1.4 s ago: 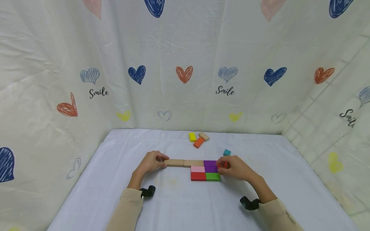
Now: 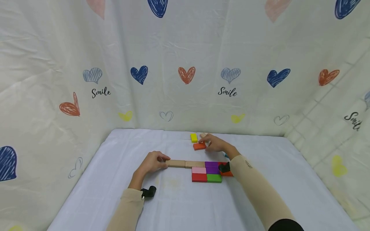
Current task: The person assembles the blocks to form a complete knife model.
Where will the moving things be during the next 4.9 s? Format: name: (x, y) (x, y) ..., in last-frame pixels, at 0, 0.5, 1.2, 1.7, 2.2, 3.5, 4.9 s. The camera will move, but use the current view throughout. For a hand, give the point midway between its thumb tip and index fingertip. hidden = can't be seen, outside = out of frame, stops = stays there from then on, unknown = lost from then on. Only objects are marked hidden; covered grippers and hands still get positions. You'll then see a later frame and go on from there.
orange rectangular block: (200, 146) (200, 149) (207, 149) (220, 159) (231, 174) (230, 179) (229, 179)
right hand: (207, 146) (207, 150) (214, 150) (227, 161) (238, 176) (240, 181) (233, 153)

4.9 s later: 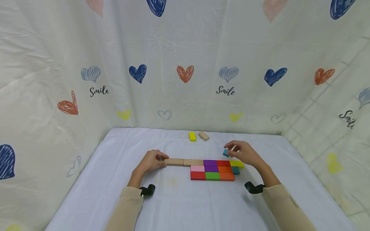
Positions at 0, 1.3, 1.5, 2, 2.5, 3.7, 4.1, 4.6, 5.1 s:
short natural wood block: (204, 136) (204, 136) (203, 135) (205, 137) (207, 137) (205, 176) (200, 183) stops
right hand: (231, 152) (210, 135) (209, 135) (211, 136) (213, 138) (212, 177) (208, 183) stops

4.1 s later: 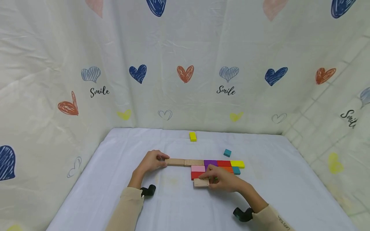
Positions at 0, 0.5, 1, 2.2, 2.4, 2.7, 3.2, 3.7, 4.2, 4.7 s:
yellow rectangular block: (193, 137) (193, 137) (193, 137) (193, 137) (193, 137) (193, 137) (193, 137) (191, 136) (193, 140) (199, 144)
right hand: (209, 184) (207, 184) (208, 185) (203, 151) (200, 142) (199, 136) (197, 135) (197, 135) (200, 139) (205, 146)

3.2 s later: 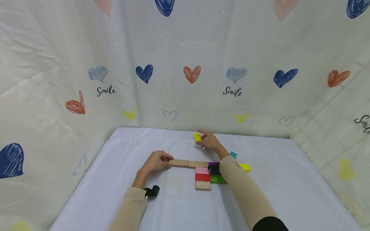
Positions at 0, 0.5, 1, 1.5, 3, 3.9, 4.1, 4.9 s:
yellow rectangular block: (198, 138) (196, 137) (198, 141) (204, 146) (221, 188) stops
right hand: (202, 136) (202, 136) (205, 141) (210, 147) (227, 189) (229, 189) (228, 189) (239, 162)

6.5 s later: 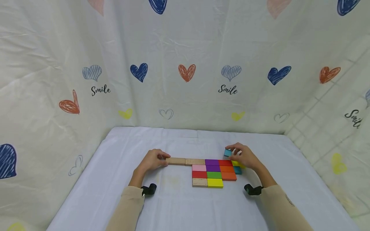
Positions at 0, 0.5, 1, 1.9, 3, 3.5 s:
small teal square block: (228, 153) (231, 164) (230, 177) (227, 184) stops
right hand: (233, 154) (235, 165) (234, 178) (231, 185) stops

